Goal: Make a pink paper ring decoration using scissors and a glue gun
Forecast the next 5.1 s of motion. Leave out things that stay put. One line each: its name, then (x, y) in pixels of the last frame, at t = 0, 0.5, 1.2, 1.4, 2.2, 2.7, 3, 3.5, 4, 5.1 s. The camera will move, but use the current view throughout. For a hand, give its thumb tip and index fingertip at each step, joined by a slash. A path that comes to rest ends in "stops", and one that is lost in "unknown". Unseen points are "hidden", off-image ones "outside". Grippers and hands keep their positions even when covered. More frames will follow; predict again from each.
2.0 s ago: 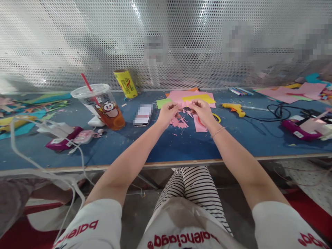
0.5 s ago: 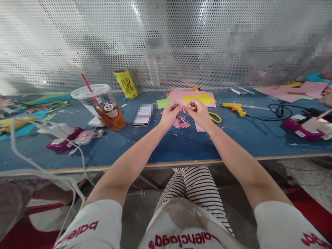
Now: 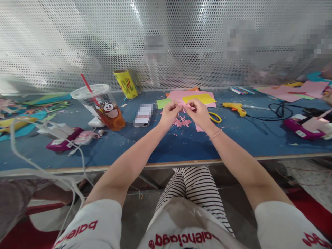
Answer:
pink paper ring decoration: (182, 116) (182, 116) (183, 117) (183, 117) (183, 117) (182, 117) (182, 120) (179, 122) stops

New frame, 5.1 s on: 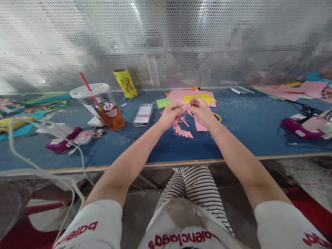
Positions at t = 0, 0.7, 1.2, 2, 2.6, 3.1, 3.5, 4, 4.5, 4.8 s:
pink paper ring decoration: (181, 122) (181, 123) (180, 123) (180, 118) (179, 109) (177, 110) (180, 112) (183, 118) stops
left hand: (184, 111)/(184, 109) (186, 112)/(186, 111) (186, 112)/(186, 111) (180, 108)/(180, 105) (174, 105)/(173, 102) (173, 101)/(171, 102) (178, 104)/(177, 106) (184, 107)/(184, 111) stops
right hand: (187, 108)/(191, 101) (187, 109)/(190, 103) (187, 109)/(190, 102) (189, 106)/(192, 104) (191, 101)/(191, 104) (187, 112)/(188, 108) (186, 107)/(187, 106) (188, 105)/(190, 107) stops

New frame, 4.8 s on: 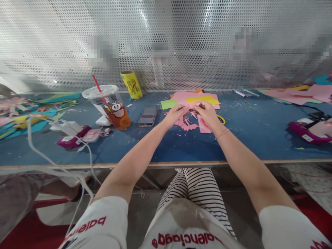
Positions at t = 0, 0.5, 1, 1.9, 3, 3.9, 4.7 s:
pink paper ring decoration: (187, 119) (182, 122) (183, 122) (181, 124) (184, 122) stops
left hand: (188, 108)/(188, 112) (157, 105)/(159, 105) (146, 91)/(151, 95) (169, 89)/(179, 92) (181, 102)/(182, 104) (191, 113)/(191, 113) (191, 112)/(191, 114)
right hand: (194, 106)/(196, 108) (194, 114)/(194, 115) (194, 115)/(193, 115) (180, 119)/(178, 111) (211, 107)/(210, 101) (191, 111)/(188, 112) (194, 108)/(193, 110)

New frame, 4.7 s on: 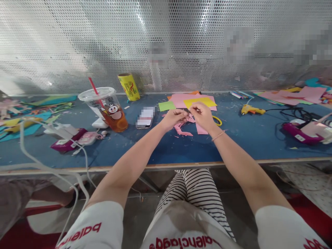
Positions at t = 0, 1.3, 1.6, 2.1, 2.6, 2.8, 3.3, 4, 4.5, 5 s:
left hand: (188, 114)/(188, 115) (187, 112)/(186, 115) (187, 113)/(186, 116) (187, 113)/(186, 116) (188, 118)/(186, 119) (187, 119)/(185, 119) (181, 116)/(177, 114) (180, 123)/(180, 119) (181, 125)/(181, 118) (181, 117)/(181, 116)
right hand: (191, 110)/(190, 112) (189, 110)/(189, 112) (187, 113)/(186, 114) (188, 112)/(188, 114) (186, 115)/(184, 116) (186, 117)/(185, 118) (209, 102)/(207, 105) (217, 116)/(215, 115) (213, 107)/(212, 103) (252, 106)/(255, 95)

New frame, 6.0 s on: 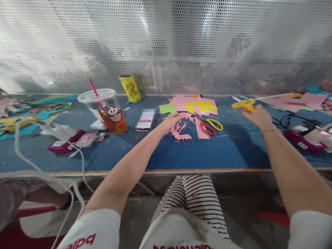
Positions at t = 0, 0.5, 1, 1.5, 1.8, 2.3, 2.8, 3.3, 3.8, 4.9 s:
pink paper ring decoration: (180, 126) (181, 123) (184, 125) (185, 126) (185, 126) (185, 126) (185, 126) (178, 118) (169, 117) (181, 120)
yellow hot glue gun: (245, 105) (228, 99) (214, 107) (212, 107) (212, 107) (214, 106) (214, 105) (220, 111) (239, 119) (239, 119)
left hand: (184, 117)/(181, 119) (181, 113)/(179, 118) (183, 114)/(183, 119) (184, 114)/(183, 118) (183, 114)/(183, 118) (184, 115)/(184, 118) (185, 115)/(185, 119) (173, 106)/(175, 109) (160, 99)/(161, 103) (177, 110)/(176, 110)
right hand: (242, 112)/(253, 110) (221, 105)/(229, 98) (211, 114)/(217, 108) (212, 114)/(216, 110) (212, 114)/(216, 110) (213, 113)/(218, 109) (212, 113)/(218, 108) (217, 116)/(226, 113) (190, 124)/(191, 122) (202, 111)/(205, 110)

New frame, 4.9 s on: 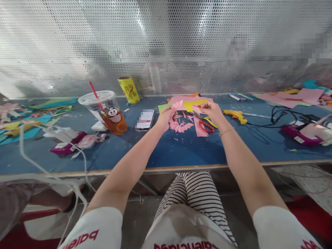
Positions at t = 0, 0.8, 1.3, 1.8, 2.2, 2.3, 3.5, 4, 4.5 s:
small pink paper piece: (197, 110) (190, 115) (190, 112) (193, 114) (193, 113) (191, 112) (187, 112) stops
left hand: (175, 109)/(174, 109) (178, 112)/(177, 114) (176, 112)/(176, 112) (177, 113)/(176, 113) (178, 113)/(177, 114) (178, 113)/(177, 113) (179, 112)/(177, 112) stops
right hand: (199, 110)/(202, 108) (193, 112)/(194, 110) (192, 112)/(193, 109) (195, 113)/(195, 108) (192, 112)/(194, 107) (190, 112)/(194, 107) (189, 112)/(190, 111) stops

